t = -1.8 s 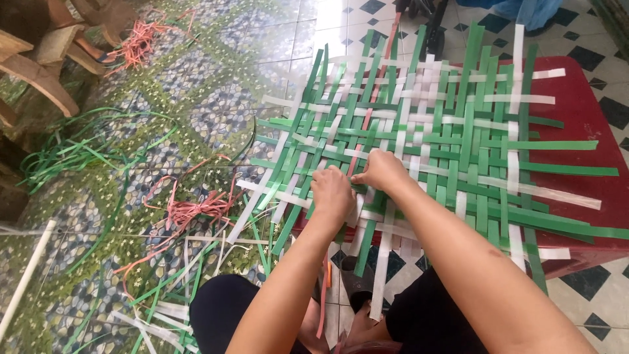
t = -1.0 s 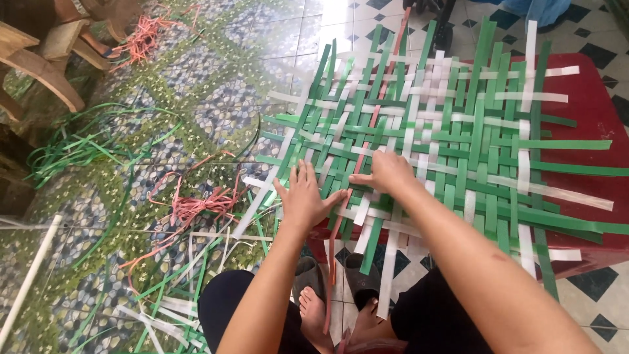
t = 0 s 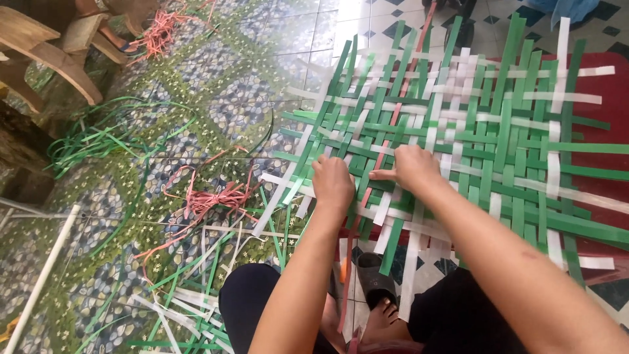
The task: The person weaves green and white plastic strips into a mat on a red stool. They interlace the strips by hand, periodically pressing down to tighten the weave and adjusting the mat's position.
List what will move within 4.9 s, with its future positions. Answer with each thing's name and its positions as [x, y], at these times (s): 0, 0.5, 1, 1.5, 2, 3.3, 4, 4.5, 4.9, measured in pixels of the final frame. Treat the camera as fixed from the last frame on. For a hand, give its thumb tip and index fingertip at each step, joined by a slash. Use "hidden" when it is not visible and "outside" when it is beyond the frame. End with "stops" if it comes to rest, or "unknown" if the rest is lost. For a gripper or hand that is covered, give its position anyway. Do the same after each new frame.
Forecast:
woven green and white plastic strip mat: [447, 146] [443, 145] [443, 145] [440, 146] [441, 147] [438, 143] [440, 141] [433, 147] [426, 147]
left hand: [347, 179]/[338, 175] [350, 180]/[339, 173] [343, 182]/[318, 164] [328, 176]/[318, 175] [331, 176]/[326, 175] [336, 178]/[326, 171] [335, 176]/[320, 170] [335, 177]/[322, 173] [347, 181]/[329, 174]
right hand: [370, 179]/[402, 176] [352, 174]/[381, 164] [349, 172]/[379, 166] [347, 170]/[379, 171] [335, 165]/[372, 164] [327, 169]/[370, 154] [326, 164]/[372, 149] [338, 168]/[372, 161] [409, 177]/[419, 166]

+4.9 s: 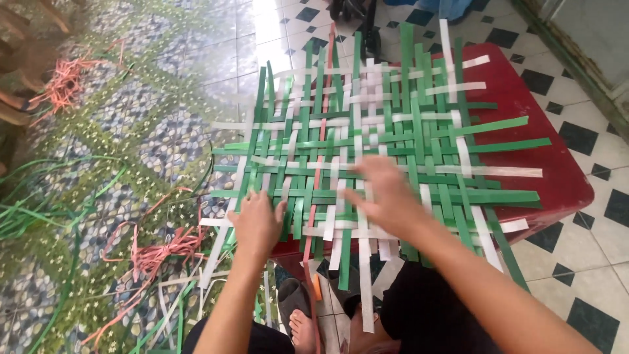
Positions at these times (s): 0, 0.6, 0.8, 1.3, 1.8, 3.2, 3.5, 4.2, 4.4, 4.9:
woven green and white plastic strip mat: [354, 155] [360, 153] [360, 152] [360, 154] [359, 150] [380, 156] [377, 159] [384, 157] stops
left hand: [288, 205]/[270, 201] [425, 224]/[413, 180] [424, 224]/[413, 180] [422, 226]/[411, 182] [420, 226]/[412, 183] [384, 248]/[368, 187] [364, 247]/[338, 185] [365, 202]/[342, 177] [368, 200]/[343, 176] [377, 230]/[355, 182]
right hand: [339, 192]/[347, 178] [516, 197]/[519, 212] [518, 198]/[521, 213] [522, 204]/[523, 218] [498, 195]/[499, 208] [450, 233]/[454, 218] [436, 234]/[457, 194] [403, 197]/[426, 164] [395, 205]/[422, 169] [398, 211]/[411, 173]

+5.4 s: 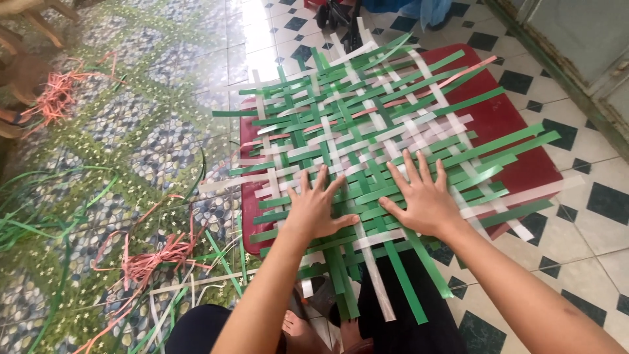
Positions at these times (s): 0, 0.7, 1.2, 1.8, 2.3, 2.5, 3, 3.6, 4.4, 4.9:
left hand: [361, 223]/[344, 178] [331, 157]/[317, 147] [320, 116]/[296, 112] [320, 111]/[299, 106] [311, 115]/[294, 112] [305, 115]/[290, 120] [329, 124]/[303, 117] [336, 148]/[308, 126] [354, 174]/[318, 145] [357, 184]/[328, 155]

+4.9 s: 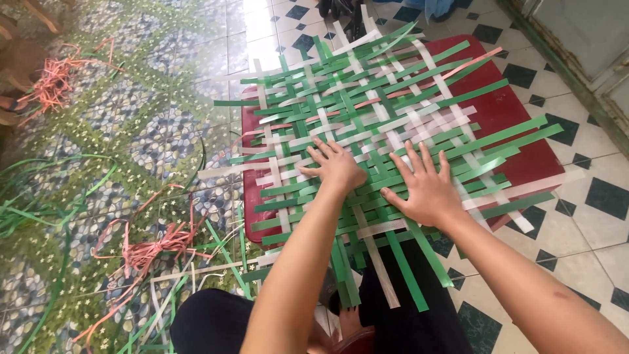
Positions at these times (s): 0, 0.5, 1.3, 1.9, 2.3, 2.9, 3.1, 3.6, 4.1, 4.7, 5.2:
woven green and white plastic strip mat: [366, 138] [364, 137] [361, 142] [358, 143] [358, 144] [357, 144] [358, 143] [357, 142] [354, 142] [360, 142] [359, 140]
left hand: [359, 175]/[330, 145] [356, 176]/[329, 144] [373, 242]/[360, 203] [386, 246]/[370, 204] [386, 246]/[370, 204] [381, 252]/[370, 205] [378, 251]/[370, 208] [378, 248]/[370, 209] stops
right hand: [380, 191]/[391, 157] [379, 191]/[390, 157] [434, 187]/[423, 192] [424, 269]/[423, 244] [417, 274]/[419, 244] [438, 248]/[425, 239] [437, 237]/[415, 228] [422, 223]/[412, 234] [420, 218]/[410, 232] [430, 242]/[427, 249] [429, 241]/[428, 245]

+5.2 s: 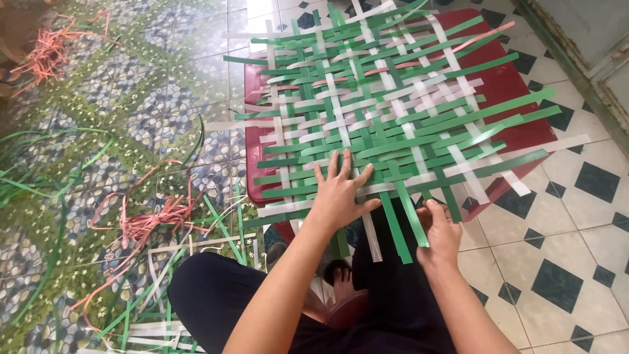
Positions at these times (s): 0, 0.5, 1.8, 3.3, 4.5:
left hand: [378, 203]/[372, 168] [378, 205]/[373, 168] [375, 206]/[373, 169] [415, 156]/[391, 126] [413, 155]/[392, 128]
right hand: [430, 201]/[428, 205] [422, 206]/[423, 213] [424, 212]/[422, 215] [430, 213]/[412, 238] [426, 201]/[412, 216]

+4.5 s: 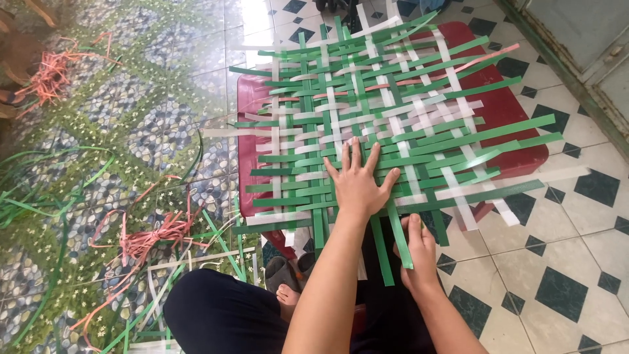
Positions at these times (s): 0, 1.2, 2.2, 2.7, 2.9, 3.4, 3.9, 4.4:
woven green and white plastic strip mat: [362, 120] [361, 124] [361, 140] stops
left hand: [399, 170]/[378, 142] [398, 171]/[378, 143] [353, 113]/[353, 103] [350, 61]/[351, 75] [355, 58]/[350, 74] [352, 60]/[354, 71] [351, 63]/[356, 72] [364, 96]/[352, 81]
right hand: [414, 214]/[401, 229] [407, 221]/[404, 243] [429, 244]/[422, 243] [346, 131]/[369, 99] [345, 130]/[366, 100] [346, 134]/[364, 101] [344, 135]/[362, 101] [351, 134]/[360, 99]

